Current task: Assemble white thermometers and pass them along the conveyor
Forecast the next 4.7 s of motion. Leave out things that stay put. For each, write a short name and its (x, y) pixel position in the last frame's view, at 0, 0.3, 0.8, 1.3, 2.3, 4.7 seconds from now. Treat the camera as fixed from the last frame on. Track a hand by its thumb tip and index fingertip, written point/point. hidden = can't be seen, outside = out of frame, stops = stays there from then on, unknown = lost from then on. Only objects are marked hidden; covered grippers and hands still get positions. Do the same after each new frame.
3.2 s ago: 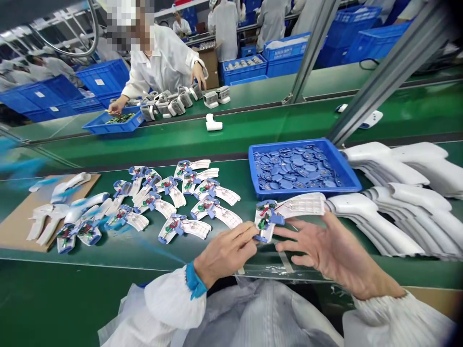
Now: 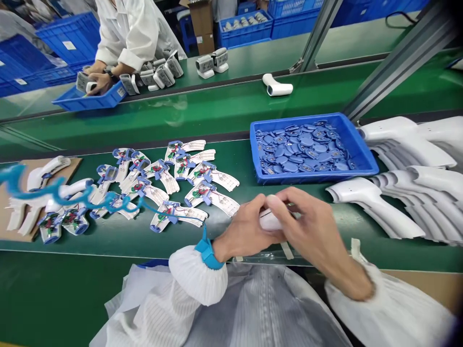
thermometer body with circuit board: (271, 216) (270, 230) (258, 218) (278, 217) (304, 205) (168, 111)
white plastic cover shell: (271, 221) (274, 231) (262, 220) (281, 218) (291, 206) (169, 112)
left hand: (290, 236)/(277, 218) (284, 238)/(284, 229) (267, 231)/(252, 222) (276, 228)/(264, 217) (297, 216)/(283, 206) (165, 101)/(163, 114)
right hand: (272, 199)/(278, 213) (274, 188)/(289, 223) (277, 166)/(276, 173) (280, 147)/(274, 144) (308, 198)/(292, 190) (220, 181)/(224, 178)

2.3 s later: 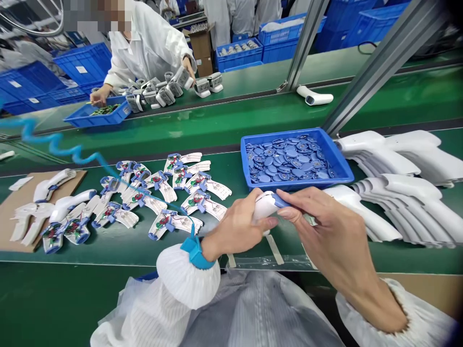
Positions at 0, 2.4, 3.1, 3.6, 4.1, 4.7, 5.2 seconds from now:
thermometer body with circuit board: (265, 205) (168, 130) (202, 126) stops
thermometer body with circuit board: (208, 185) (203, 180) (268, 221) (280, 223) (259, 215) (259, 228) (258, 222)
white plastic cover shell: (265, 208) (168, 130) (202, 126) stops
white plastic cover shell: (354, 202) (354, 202) (354, 202) (349, 202) (292, 224) (258, 231) (258, 225)
left hand: (279, 219)/(267, 211) (165, 121)/(163, 131) (269, 224)/(253, 222) (270, 214)/(267, 218) (279, 220)/(273, 215) (271, 239)/(269, 229) (270, 238)/(262, 224)
right hand: (283, 202)/(271, 196) (215, 190)/(218, 187) (300, 211)/(301, 219) (360, 214)/(363, 208) (300, 237)/(298, 221) (253, 198)/(268, 223) (261, 191)/(267, 221)

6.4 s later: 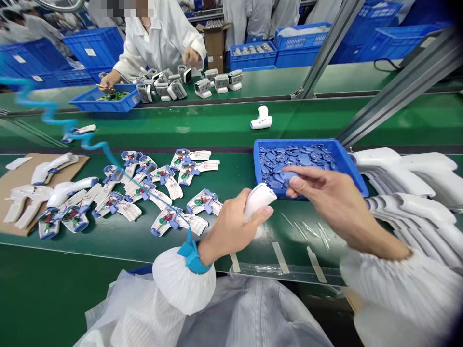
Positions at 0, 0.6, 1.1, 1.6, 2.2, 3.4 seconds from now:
thermometer body with circuit board: (259, 200) (288, 213) (307, 253) (295, 255) (294, 124) (294, 124)
thermometer body with circuit board: (205, 202) (205, 202) (205, 202) (205, 202) (205, 202) (281, 235)
white plastic cover shell: (259, 201) (288, 214) (306, 255) (295, 258) (294, 124) (294, 124)
blue oval battery cap: (288, 177) (301, 210) hidden hidden hidden hidden
left hand: (271, 207)/(258, 211) (288, 219)/(277, 217) (284, 214)/(270, 233) (271, 205)/(264, 229) (172, 117)/(167, 129) (279, 244)/(275, 234)
right hand: (284, 177)/(279, 171) (294, 211)/(282, 202) (291, 249)/(283, 241) (279, 258)/(272, 254) (217, 212)/(222, 207) (291, 230)/(283, 241)

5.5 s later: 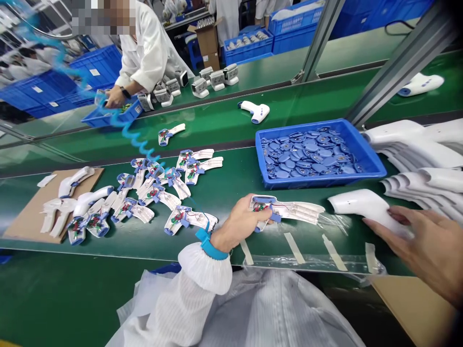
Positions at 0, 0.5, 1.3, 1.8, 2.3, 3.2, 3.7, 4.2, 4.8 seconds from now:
thermometer body with circuit board: (282, 209) (277, 209) (285, 223) (277, 232) (269, 225) (262, 208) (225, 185) (196, 167) (281, 215)
thermometer body with circuit board: (171, 133) (171, 133) (171, 133) (171, 133) (171, 133) (171, 133) (199, 146) (221, 157) (223, 196)
white plastic cover shell: hidden (284, 222) (284, 226) (279, 231) (275, 223) (264, 210) (227, 187) (196, 167) (279, 216)
blue oval battery cap: hidden hidden hidden hidden hidden hidden (308, 159) (320, 194) (296, 209)
left hand: (276, 214)/(272, 206) (288, 221)/(280, 210) (294, 239)/(275, 222) (283, 236)/(284, 228) (284, 233)/(277, 220) (249, 214)/(250, 212) unknown

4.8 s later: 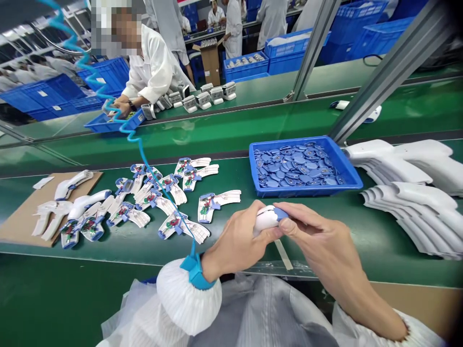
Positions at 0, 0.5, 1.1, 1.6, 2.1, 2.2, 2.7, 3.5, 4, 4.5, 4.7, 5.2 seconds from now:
thermometer body with circuit board: (266, 219) (275, 220) (265, 231) (261, 243) (228, 247) (220, 239) (224, 134) stops
thermometer body with circuit board: (217, 201) (217, 201) (217, 201) (217, 201) (217, 201) (217, 201) (215, 200) (270, 215) (278, 217) (271, 215) (257, 208) (251, 221)
white plastic cover shell: (266, 221) (275, 220) (268, 234) (262, 245) (229, 249) (221, 241) (224, 134) stops
white plastic cover shell: (427, 197) (427, 197) (427, 197) (427, 197) (427, 197) (427, 197) (427, 197) (427, 197) (375, 200) (322, 204) (264, 215) (251, 223)
blue oval battery cap: (281, 214) (291, 235) (303, 258) hidden hidden hidden hidden hidden hidden hidden hidden hidden
left hand: (286, 225)/(270, 227) (277, 231)/(272, 227) (256, 214)/(251, 223) (278, 228)/(259, 223) (244, 212)/(233, 230) (237, 208)/(227, 228) (167, 123)/(169, 135) (265, 209)/(258, 214) (274, 210)/(267, 214) (260, 192)/(270, 216) (274, 216)/(266, 213) (267, 233)/(270, 224)
right hand: (276, 216)/(272, 211) (286, 221)/(280, 218) (276, 232)/(274, 254) (268, 254)/(260, 242) (241, 253)/(241, 252) (232, 252)/(236, 255) (221, 208)/(226, 200) (322, 223)/(325, 233) unknown

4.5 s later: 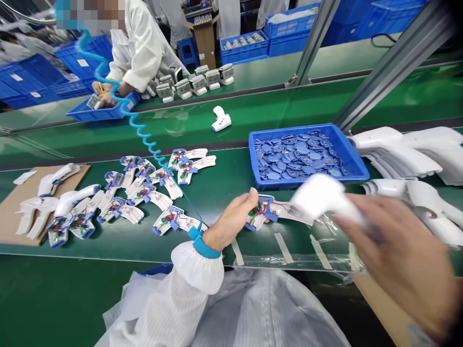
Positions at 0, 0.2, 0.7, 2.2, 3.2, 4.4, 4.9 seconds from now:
thermometer body with circuit board: (273, 210) (258, 203) (251, 217) (225, 207) (249, 205) (254, 190) (259, 192)
white plastic cover shell: (327, 198) (263, 210) (234, 224) (213, 206) (238, 204) (244, 190) (254, 191)
blue oval battery cap: hidden hidden hidden hidden (268, 159) (272, 182) (275, 206)
left hand: (262, 186)/(271, 210) (276, 211)/(266, 207) (268, 228)/(270, 218) (236, 189)/(232, 193) (261, 192)/(258, 199) (263, 195)/(260, 184) (263, 199)/(262, 193)
right hand: (340, 220)/(337, 202) (275, 220)/(273, 205) (242, 190)/(258, 211) (295, 153)/(289, 156) (266, 161)/(267, 158) (274, 184)/(263, 177) (271, 192)/(260, 187)

